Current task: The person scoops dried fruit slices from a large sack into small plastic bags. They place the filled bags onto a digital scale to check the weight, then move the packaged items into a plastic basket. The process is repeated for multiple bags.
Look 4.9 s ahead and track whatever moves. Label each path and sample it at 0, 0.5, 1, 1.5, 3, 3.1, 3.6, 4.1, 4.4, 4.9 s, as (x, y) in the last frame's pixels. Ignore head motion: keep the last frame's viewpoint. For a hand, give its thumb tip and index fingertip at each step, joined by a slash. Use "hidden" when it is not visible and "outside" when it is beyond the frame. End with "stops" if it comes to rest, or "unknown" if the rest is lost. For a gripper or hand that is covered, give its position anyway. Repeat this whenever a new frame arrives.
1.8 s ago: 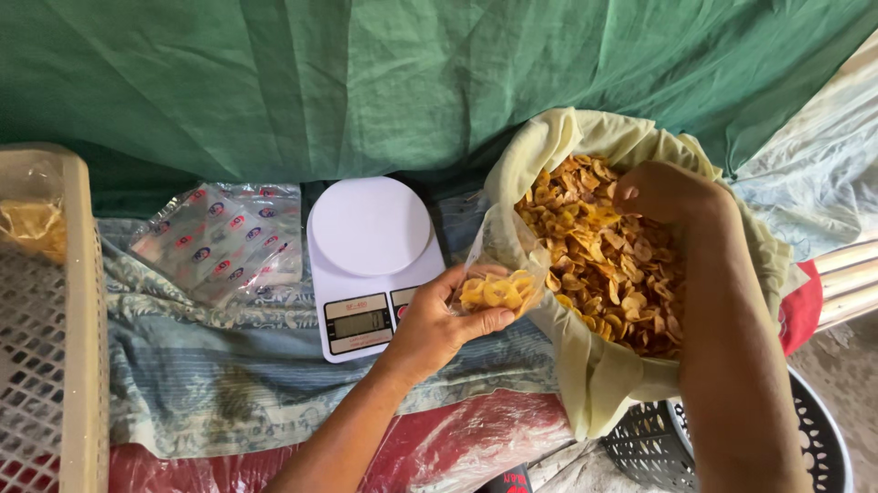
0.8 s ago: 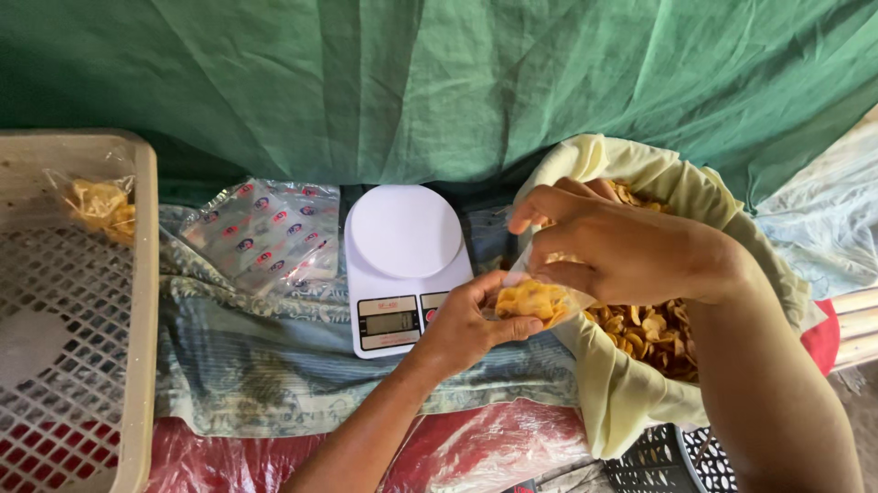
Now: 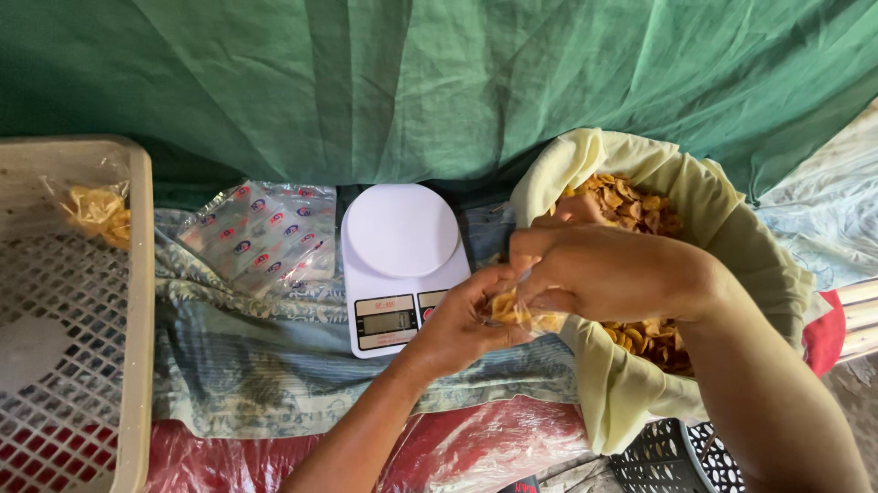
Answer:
small clear bag of dried fruit slices: (521, 308) (543, 297) (536, 285) (537, 283) (521, 307) (519, 303) (525, 289) stops
left hand: (533, 338)/(523, 274) (542, 340)/(532, 288) (532, 321)/(524, 281) (531, 322)/(522, 284) (537, 338)/(530, 286) (536, 333)/(525, 280) (531, 318)/(523, 287) (527, 313)/(523, 276) (531, 322)/(529, 277) (533, 321)/(532, 282)
right hand: (526, 308)/(518, 308) (545, 278)/(524, 269) (627, 228)/(620, 225) (626, 225)/(621, 219) (524, 292)/(511, 294) (544, 285)/(498, 290) (581, 295)/(542, 275) (578, 315)/(580, 303) (618, 315)/(604, 335) (609, 243)/(601, 234)

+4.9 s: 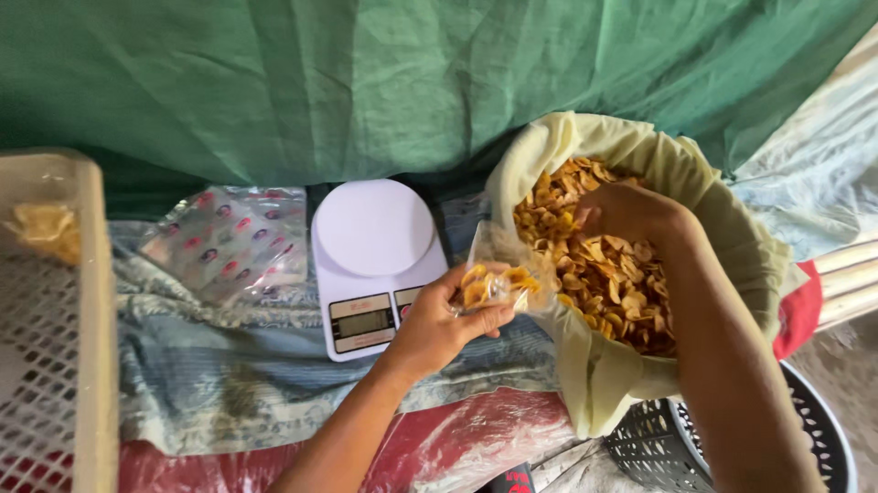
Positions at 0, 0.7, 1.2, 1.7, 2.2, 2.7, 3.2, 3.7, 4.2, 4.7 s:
right hand: (591, 230)/(582, 221) (592, 210)/(593, 205) (590, 233)/(578, 213) (595, 225)/(594, 218) (596, 214)/(592, 208) (554, 280)/(549, 261) (557, 283)/(511, 275) (585, 229)/(558, 205) (597, 177)/(610, 176) (593, 202)/(595, 195)

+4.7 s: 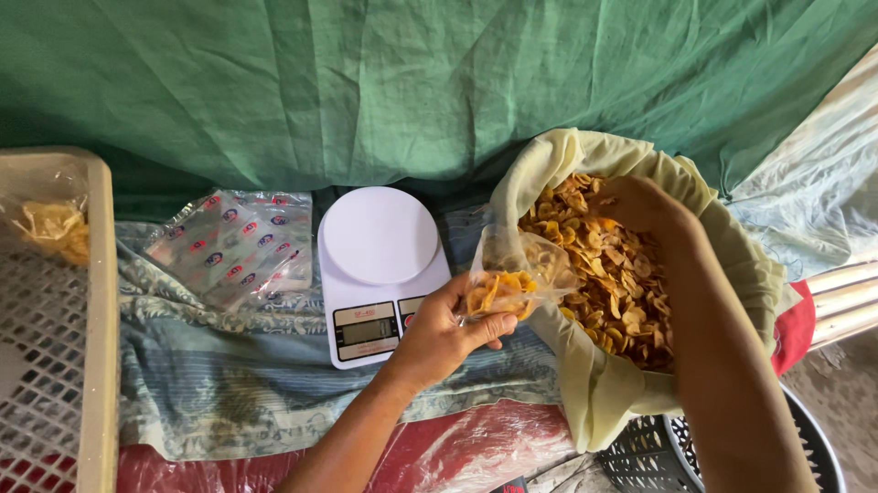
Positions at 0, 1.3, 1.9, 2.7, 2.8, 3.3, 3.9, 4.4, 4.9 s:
small clear bag of dried fruit slices: (512, 285) (515, 306) (511, 312) (513, 291) (512, 292) (512, 288) (518, 298) (517, 302) (523, 295)
left hand: (512, 318)/(510, 286) (522, 339)/(516, 291) (524, 342)/(511, 286) (524, 331)/(509, 282) (521, 330)/(508, 283) stops
right hand: (593, 212)/(595, 205) (556, 291)/(502, 285) (531, 289)/(522, 293) (596, 220)/(597, 207) (602, 217)/(603, 206) (605, 267)/(603, 245) (534, 282)/(538, 267) (546, 289)/(530, 266) (623, 219)/(614, 199)

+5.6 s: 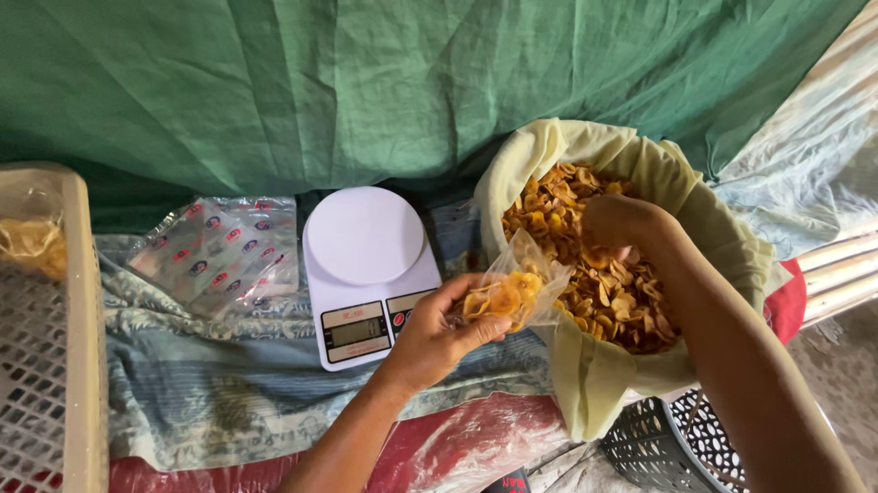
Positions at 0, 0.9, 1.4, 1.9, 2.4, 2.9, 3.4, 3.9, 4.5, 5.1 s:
small clear bag of dried fruit slices: (512, 292) (490, 279) (499, 281) (504, 307) (506, 300) (505, 280) (429, 237) (372, 247) (375, 255) (375, 255)
left hand: (504, 323)/(505, 287) (494, 307)/(493, 279) (494, 307)/(490, 275) (500, 318)/(503, 283) (511, 335)/(506, 283) (505, 326)/(497, 277) (305, 232)/(263, 205) (329, 238)/(299, 217) (337, 237)/(315, 219) (342, 240)/(320, 221)
right hand: (595, 255)/(593, 250) (560, 238)/(558, 229) (586, 205)/(579, 190) (522, 295)/(498, 288) (525, 294)/(531, 279) (548, 196)/(540, 189) (448, 218)/(446, 208) (402, 278)/(397, 244) (420, 247)/(412, 212) (417, 261)/(417, 232)

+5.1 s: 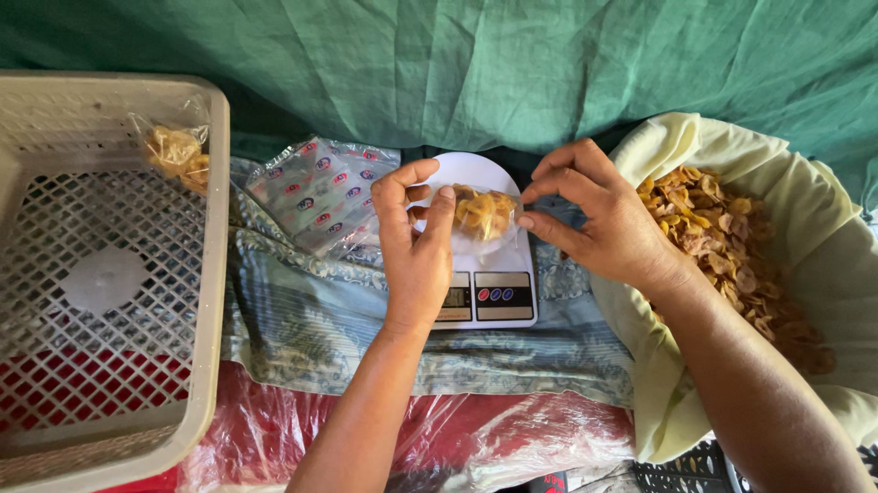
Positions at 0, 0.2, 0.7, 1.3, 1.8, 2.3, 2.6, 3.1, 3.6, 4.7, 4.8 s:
small clear bag of dried fruit slices: (481, 215) (481, 215) (494, 216) (495, 168) outside (134, 182) (166, 176) stops
left hand: (449, 194)/(432, 171) (444, 193)/(426, 169) (433, 185)/(426, 155) (451, 172)/(451, 141) (369, 197)/(366, 170) (364, 203)/(353, 183) (379, 192)/(372, 180) (287, 164)/(276, 150) (321, 212)/(312, 186) (471, 231)/(479, 228) (489, 229)/(495, 231)
right hand: (521, 229)/(527, 198) (526, 309)/(514, 211) (513, 199)/(514, 187) (493, 156)/(483, 123) outside (128, 168)/(106, 153) (106, 130)/(75, 90) (367, 230)/(329, 200) (353, 229)/(335, 217) (569, 161)/(557, 173) (582, 165)/(568, 173)

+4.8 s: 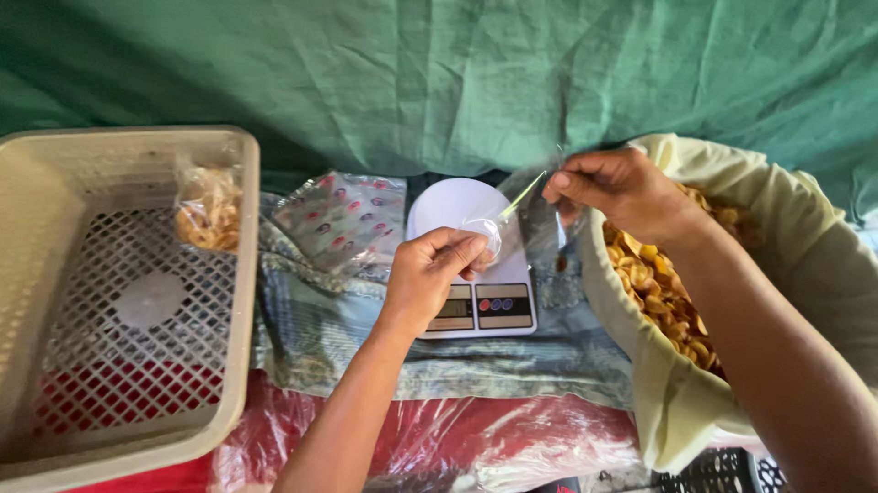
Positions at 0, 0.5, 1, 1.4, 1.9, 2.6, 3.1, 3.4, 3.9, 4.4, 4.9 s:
small clear plastic bag: (524, 212) (637, 191) (591, 232) (628, 238) (599, 213) (588, 225) (582, 232) (578, 234) (567, 231) (604, 228) (607, 244)
yellow dried fruit slice: hidden hidden hidden hidden hidden hidden hidden hidden (568, 239) (595, 239) (596, 262)
left hand: (477, 240)/(485, 244) (591, 185)/(564, 223) (603, 234)/(593, 249) (610, 275)/(628, 260) (573, 234)/(578, 224) (559, 254)/(577, 237) (552, 251)/(574, 214) (579, 263)/(574, 217) (577, 265)/(571, 212) (572, 266)/(553, 194) (580, 263)/(568, 228)
right hand: (557, 182)/(548, 191) (672, 135)/(669, 135) (603, 252)/(603, 211) (646, 247)/(651, 216) (713, 382)/(718, 314) (658, 202)/(663, 200) (656, 255)/(665, 244) (685, 225)/(694, 216) (583, 250)/(588, 238) (624, 229)/(612, 227) (610, 252)/(605, 237)

